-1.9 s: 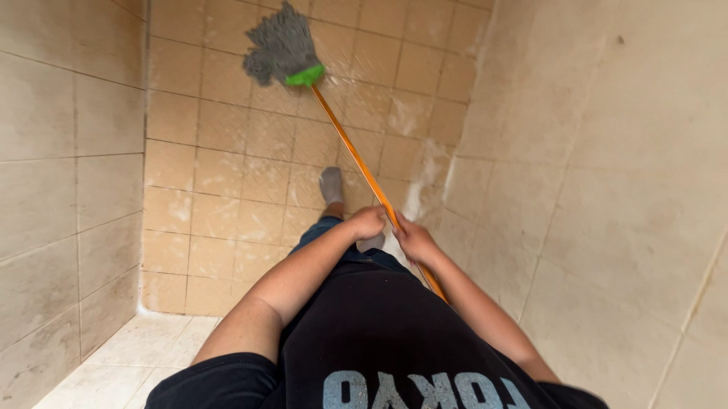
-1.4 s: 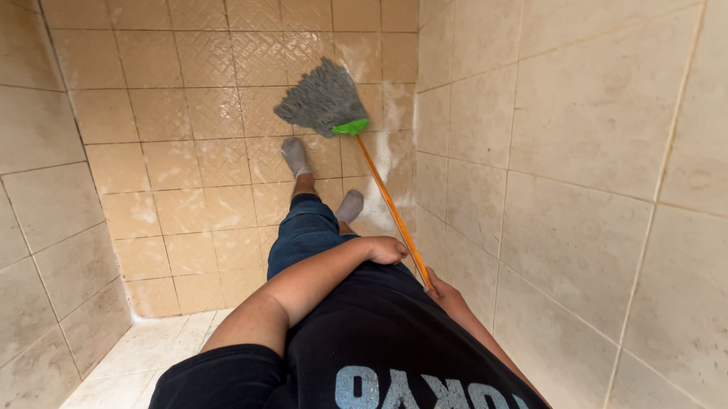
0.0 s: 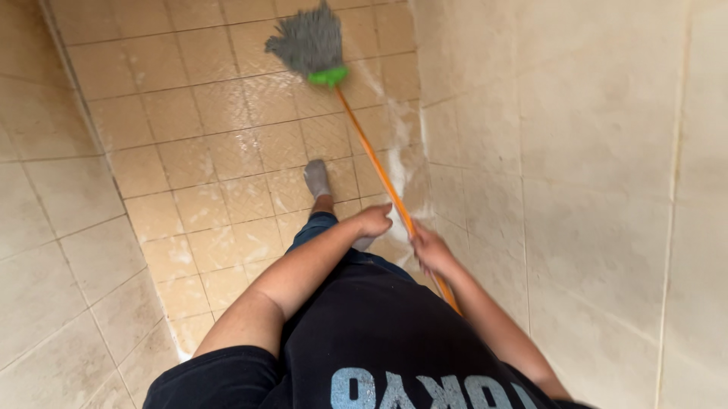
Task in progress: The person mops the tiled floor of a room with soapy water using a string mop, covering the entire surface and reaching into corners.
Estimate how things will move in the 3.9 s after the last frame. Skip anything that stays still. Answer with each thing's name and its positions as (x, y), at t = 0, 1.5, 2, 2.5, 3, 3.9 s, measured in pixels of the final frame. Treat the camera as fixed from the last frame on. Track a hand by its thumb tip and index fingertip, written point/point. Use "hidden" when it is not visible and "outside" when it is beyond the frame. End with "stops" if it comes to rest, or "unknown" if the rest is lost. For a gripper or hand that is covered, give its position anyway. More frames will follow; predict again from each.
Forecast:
string mop with orange handle: (365, 142) (373, 49) (298, 10) outside outside outside
left hand: (388, 220)/(391, 204) (333, 165)/(339, 150) (321, 78)/(316, 70) (194, 23)/(206, 17) outside/(147, 2) outside
right hand: (413, 238)/(410, 220) (382, 98)/(381, 89) (332, 60)/(327, 41) (187, 11)/(190, 24) outside outside

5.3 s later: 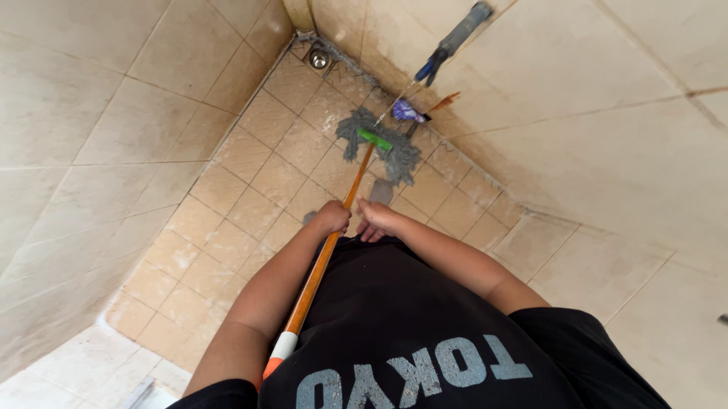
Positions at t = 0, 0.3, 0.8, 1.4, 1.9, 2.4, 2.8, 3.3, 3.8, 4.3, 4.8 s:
string mop with orange handle: (349, 199) (330, 194) (320, 215) (340, 251) (370, 266) (366, 210) (408, 247) (449, 281) (380, 182) (381, 169) (477, 263)
left hand: (348, 213)/(348, 221) (326, 207)/(333, 213) (312, 233)/(319, 238) (340, 261)/(341, 259) (378, 282)/(376, 275) (374, 276)/(369, 255) (404, 284)/(397, 273) (476, 303)/(478, 302) (454, 277)/(445, 259) (503, 293)/(494, 275) (619, 361)/(600, 366)
right hand: (359, 196)/(358, 213) (321, 195)/(320, 204) (314, 227)/(310, 230) (328, 294)/(324, 306) (371, 345)/(370, 324) (377, 247)/(376, 250) (428, 294)/(429, 292) (499, 342)/(489, 328) (425, 221)/(423, 217) (416, 201)/(416, 199) (485, 266)/(487, 266)

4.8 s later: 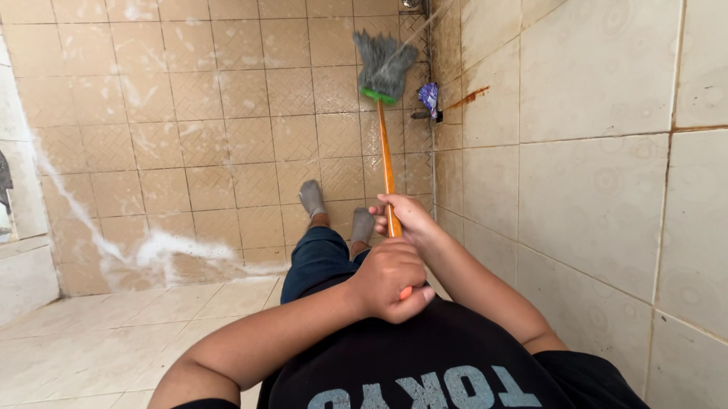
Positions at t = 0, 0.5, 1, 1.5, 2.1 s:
string mop with orange handle: (386, 153) (380, 122) (374, 7) (384, 97) (406, 113)
left hand: (425, 296)/(404, 292) (422, 245)/(411, 243) (409, 115)/(406, 120) (393, 194)/(391, 211) (444, 309)/(453, 294)
right hand: (382, 196)/(382, 201) (381, 180)/(386, 181) (381, 81)/(382, 87) (381, 135)/(377, 141) (408, 125)/(402, 130)

